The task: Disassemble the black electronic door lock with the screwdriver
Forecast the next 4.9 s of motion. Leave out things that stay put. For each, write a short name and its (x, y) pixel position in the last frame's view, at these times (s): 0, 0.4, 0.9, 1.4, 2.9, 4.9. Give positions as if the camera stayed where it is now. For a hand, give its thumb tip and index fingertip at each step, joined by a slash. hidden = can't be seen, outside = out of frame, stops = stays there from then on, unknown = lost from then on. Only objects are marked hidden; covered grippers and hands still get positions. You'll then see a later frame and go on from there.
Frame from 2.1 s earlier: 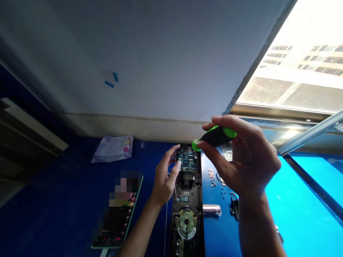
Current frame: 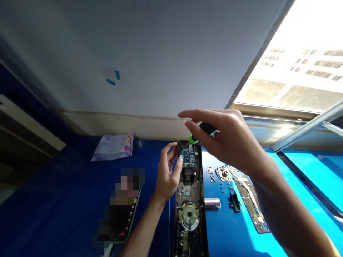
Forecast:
green and black screwdriver: (202, 131) (203, 129) (202, 132) (203, 132) (213, 130) hidden
left hand: (182, 158)/(175, 145) (181, 157)/(175, 144) (182, 157)/(175, 144) (181, 158)/(175, 144) (182, 157)/(176, 140) (217, 174)/(214, 176)
right hand: (191, 126)/(180, 121) (196, 126)/(186, 113) (199, 132)/(190, 113) (191, 132)/(188, 123) (211, 135)/(201, 117) unknown

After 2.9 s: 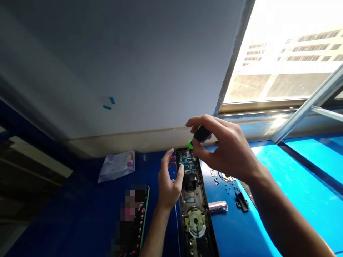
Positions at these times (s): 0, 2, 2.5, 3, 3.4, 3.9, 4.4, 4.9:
green and black screwdriver: (198, 137) hidden hidden (273, 140) (214, 135) (211, 134) stops
left hand: (181, 165)/(173, 150) (218, 176)/(215, 178) (211, 174)/(210, 173) (180, 153)/(183, 145) (184, 159)/(191, 151) (187, 161)/(194, 154) (186, 159)/(193, 153) (185, 158)/(192, 152)

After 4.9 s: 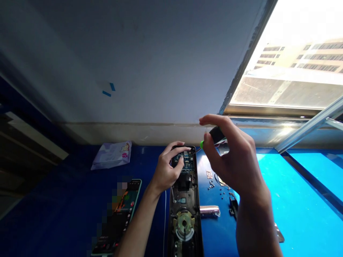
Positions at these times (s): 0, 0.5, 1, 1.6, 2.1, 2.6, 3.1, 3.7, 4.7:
green and black screwdriver: (212, 137) (217, 138) (218, 142) (220, 140) (219, 142) (222, 141) (220, 143) (223, 142) (228, 140)
right hand: (206, 134)/(199, 124) (210, 134)/(208, 123) (210, 135)/(209, 127) (213, 137)/(208, 120) (211, 137)/(207, 131) (215, 136)/(208, 126) (215, 139)/(204, 121) (215, 138)/(209, 130) (224, 139)/(221, 123)

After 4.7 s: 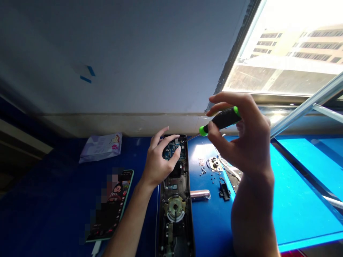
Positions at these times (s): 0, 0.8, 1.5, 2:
green and black screwdriver: (214, 124) (265, 146) (257, 148) (231, 141)
left hand: (178, 147)/(179, 137) (207, 159)/(203, 162) (202, 166)/(204, 170) (171, 152)/(176, 143)
right hand: (211, 124)/(207, 106) (257, 146)/(251, 130) (248, 149)/(241, 137) (224, 143)/(227, 124)

